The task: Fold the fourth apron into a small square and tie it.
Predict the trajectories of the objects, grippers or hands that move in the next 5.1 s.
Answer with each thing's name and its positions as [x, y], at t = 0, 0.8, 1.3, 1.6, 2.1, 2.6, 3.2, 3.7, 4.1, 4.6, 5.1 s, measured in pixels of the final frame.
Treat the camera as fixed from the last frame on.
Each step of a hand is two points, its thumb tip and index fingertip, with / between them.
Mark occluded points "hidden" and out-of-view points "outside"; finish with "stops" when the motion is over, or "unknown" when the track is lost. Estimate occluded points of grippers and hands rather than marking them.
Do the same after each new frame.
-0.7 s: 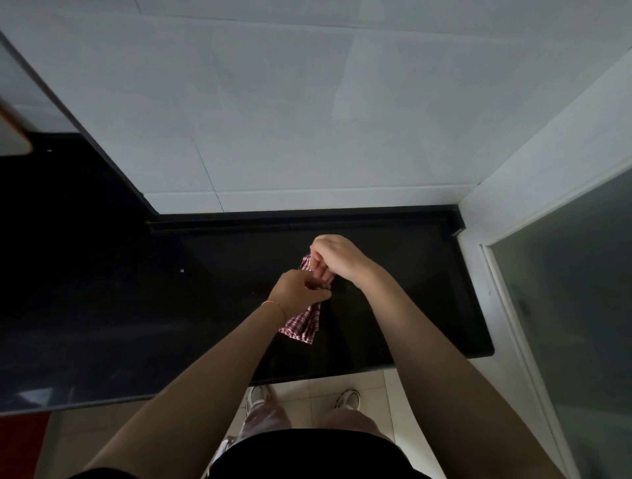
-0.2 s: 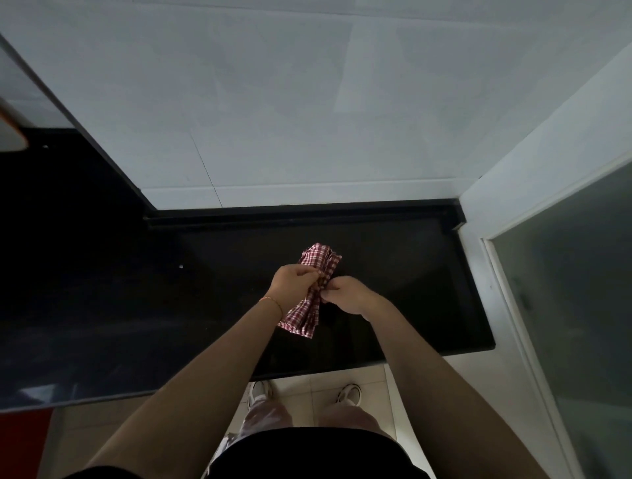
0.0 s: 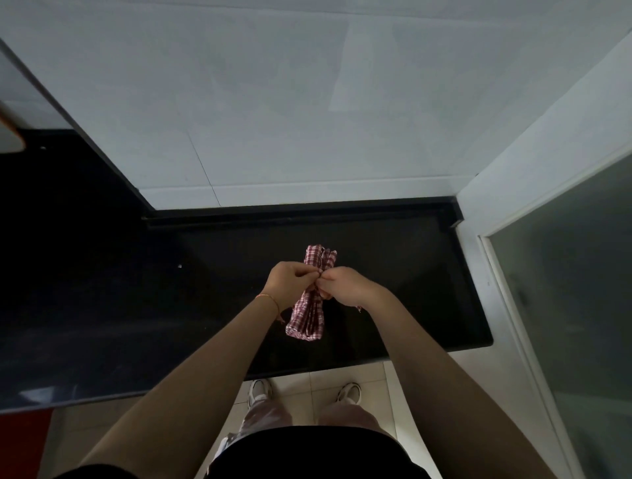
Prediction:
left hand: [314, 273]/[320, 270] [302, 270]/[303, 281] [302, 276]/[309, 274] [310, 275]/[305, 271] [309, 282]/[311, 277] [305, 274]/[307, 275] [307, 278]/[306, 278] [302, 273]/[304, 285] [295, 279]/[295, 290] [304, 276]/[300, 280] [298, 283]/[291, 292]
right hand: [317, 278]/[315, 291] [313, 273]/[306, 271] [311, 282]/[314, 275] [304, 280]/[303, 276] [315, 282]/[310, 270] [311, 278]/[310, 285] [318, 279]/[311, 275] [319, 273]/[318, 270] [324, 272]/[323, 274] [318, 272]/[317, 272] [325, 271]/[324, 266]

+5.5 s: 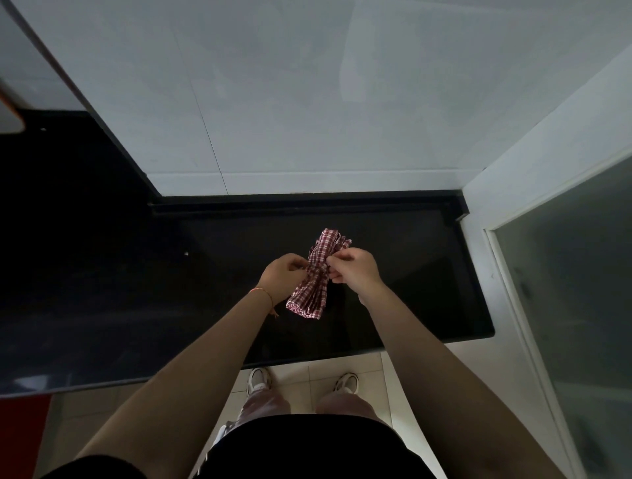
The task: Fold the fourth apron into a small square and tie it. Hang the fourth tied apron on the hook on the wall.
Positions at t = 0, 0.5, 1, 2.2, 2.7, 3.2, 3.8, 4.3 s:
red and white checkered apron: [318, 273] [318, 273] [319, 273] [496, 169] outside outside outside outside
left hand: [308, 270]/[310, 266] [304, 274]/[301, 276] [297, 277]/[294, 280] [462, 136]/[495, 78] outside unknown
right hand: [329, 259]/[330, 256] [337, 262]/[335, 256] [338, 263]/[338, 256] [511, 102]/[514, 90] outside unknown

